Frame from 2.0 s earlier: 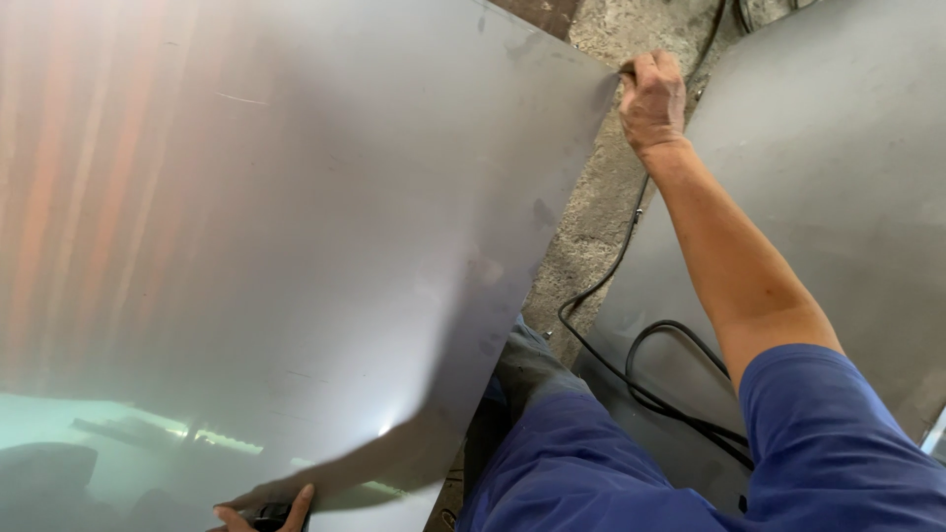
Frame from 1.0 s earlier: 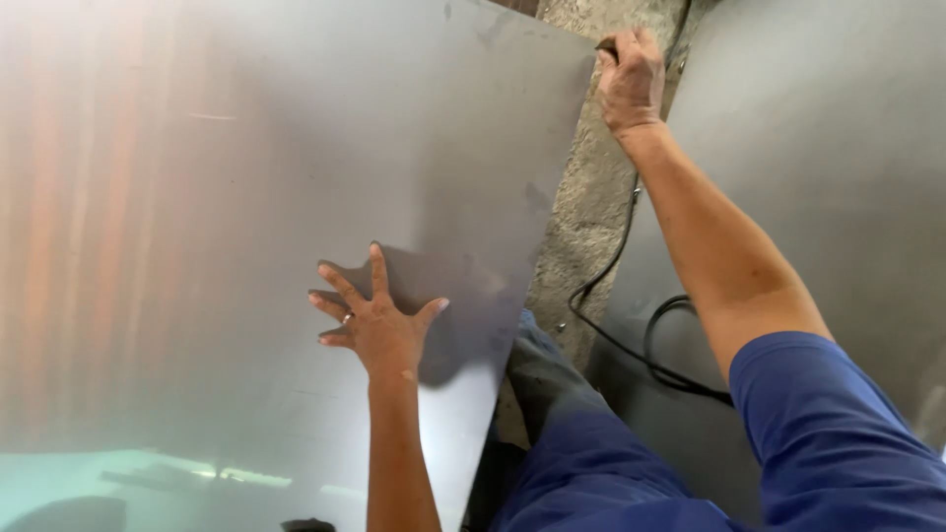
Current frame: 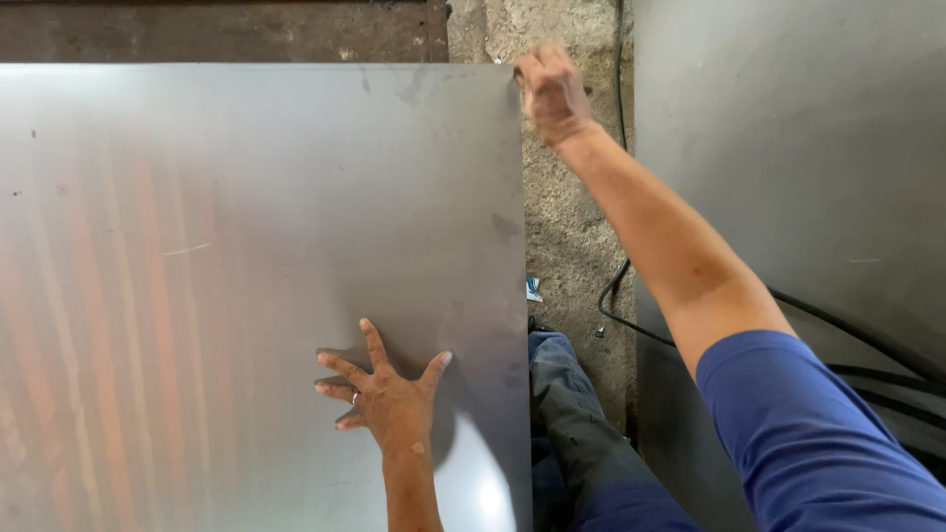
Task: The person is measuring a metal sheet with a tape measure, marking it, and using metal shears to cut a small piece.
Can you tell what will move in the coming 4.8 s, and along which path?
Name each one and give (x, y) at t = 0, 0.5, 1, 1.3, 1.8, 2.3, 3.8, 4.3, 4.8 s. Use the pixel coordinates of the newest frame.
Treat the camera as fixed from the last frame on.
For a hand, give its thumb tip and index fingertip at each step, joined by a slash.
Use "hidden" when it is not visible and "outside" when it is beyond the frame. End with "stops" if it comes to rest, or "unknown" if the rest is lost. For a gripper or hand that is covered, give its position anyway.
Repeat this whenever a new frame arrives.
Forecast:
small notched metal piece: hidden hidden hidden hidden hidden hidden (528, 501) outside hidden
left hand: (451, 358)/(366, 324) (453, 353)/(364, 317) (453, 351)/(364, 315) (452, 352)/(360, 314) outside outside outside outside outside
right hand: (519, 65)/(518, 65) (538, 197)/(524, 193) (532, 195)/(529, 198) (536, 261)/(529, 259) (547, 402)/(526, 399) (530, 360)/(527, 358) (528, 501)/(527, 497) outside outside

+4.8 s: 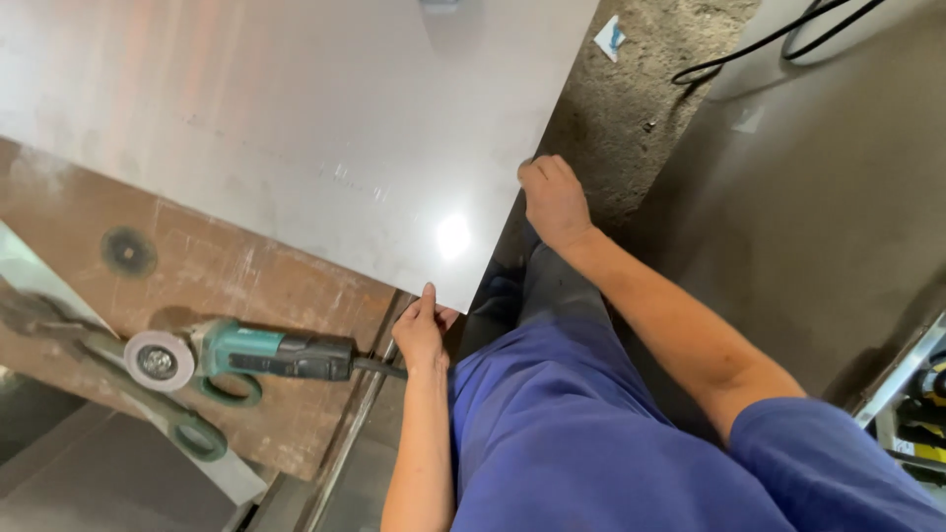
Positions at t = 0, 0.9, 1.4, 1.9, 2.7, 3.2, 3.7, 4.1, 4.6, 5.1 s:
small notched metal piece: hidden hidden hidden hidden hidden (669, 143) (664, 79) (664, 45) outside outside
thin metal scriber: hidden (481, 300) (473, 303) (514, 231) (548, 164) (672, 100) (676, 24) outside hidden hidden
left hand: (425, 290)/(439, 298) (432, 279)/(445, 291) (432, 280)/(445, 293) (431, 285)/(443, 294) (427, 291)/(440, 304) (433, 287)/(455, 300) (404, 288)/(410, 299) outside (603, 55)/(598, 62) (533, 81)/(570, 75)
right hand: (530, 185)/(522, 175) (471, 306)/(472, 300) (467, 305)/(469, 301) (502, 236)/(502, 231) (542, 167)/(543, 160) (655, 115)/(655, 114) (656, 35)/(655, 37) outside outside outside

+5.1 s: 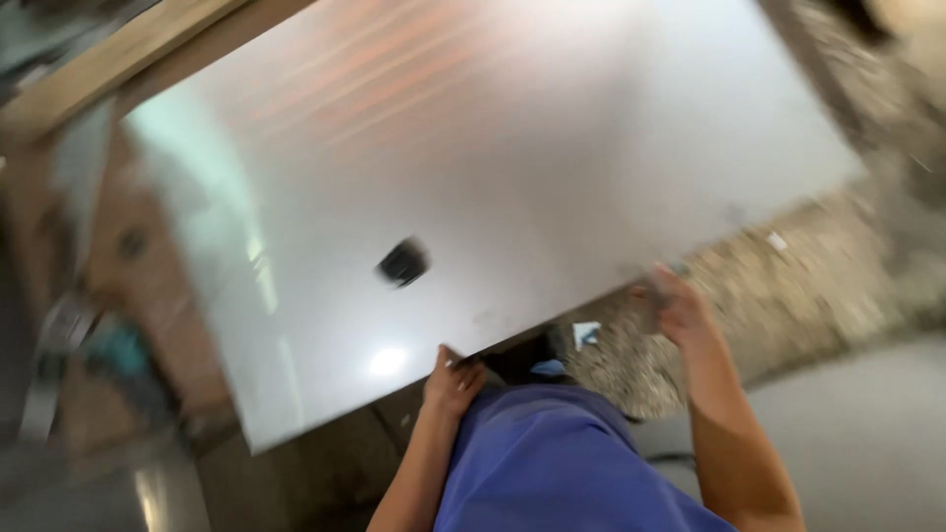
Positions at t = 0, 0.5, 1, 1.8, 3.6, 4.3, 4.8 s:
black tape measure: (402, 263) (402, 263) (402, 263) (349, 259) (307, 221) (494, 237) (499, 235)
small notched metal piece: (650, 300) (650, 311) (561, 302) (274, 251) stops
thin metal scriber: hidden hidden hidden (222, 371) hidden (463, 290) (576, 270)
left hand: (439, 347)/(473, 359) (409, 346)/(430, 356) (391, 375)/(401, 389) (229, 351)/(238, 362) unknown
right hand: (662, 268)/(645, 276) (645, 273)/(636, 274) (536, 293)/(535, 288) (354, 274)/(360, 228) (307, 251)/(321, 208) (494, 289)/(501, 237) (575, 278)/(584, 282)

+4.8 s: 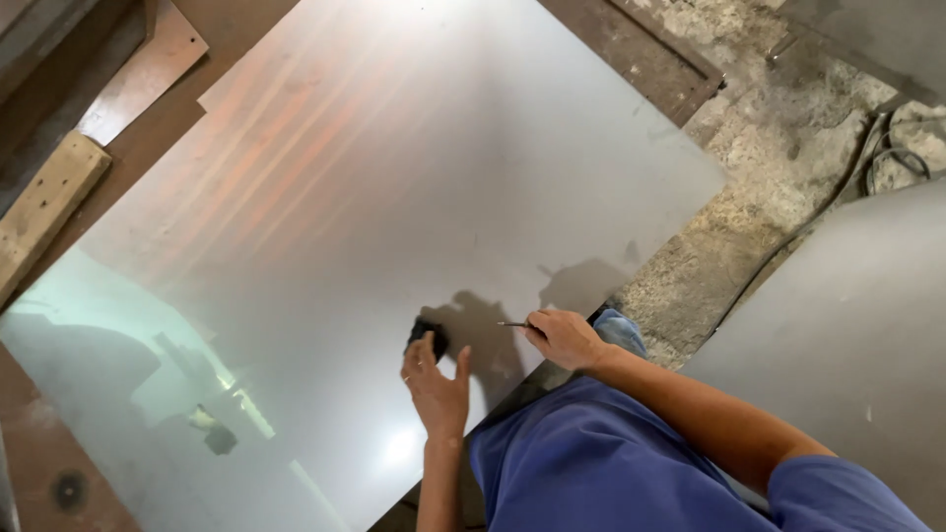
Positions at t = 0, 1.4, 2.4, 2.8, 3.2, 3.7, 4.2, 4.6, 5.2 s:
large steel sheet: (355, 251) (355, 251) (392, 222) (403, 223) (393, 248) (380, 255) stops
black tape measure: (427, 340) (425, 335) (450, 342) (450, 342) (450, 342) (450, 342) (450, 342) (449, 342) (443, 336)
thin metal scriber: (519, 325) (592, 208) (724, 147) (736, 116) (695, 126) (645, 140) (614, 175) stops
left hand: (469, 350)/(440, 341) (448, 323)/(411, 318) (465, 396)/(471, 390) (490, 391)/(503, 386) (508, 398)/(523, 393) (526, 370)/(528, 364) (522, 326)/(520, 339) (484, 322)/(443, 325) (473, 329)/(440, 322)
right hand: (521, 335)/(531, 332) (585, 228)/(609, 224) (708, 169)/(714, 175) (712, 142)/(725, 147) (702, 137)/(710, 144) (655, 159)/(656, 143) (618, 179)/(622, 173) stops

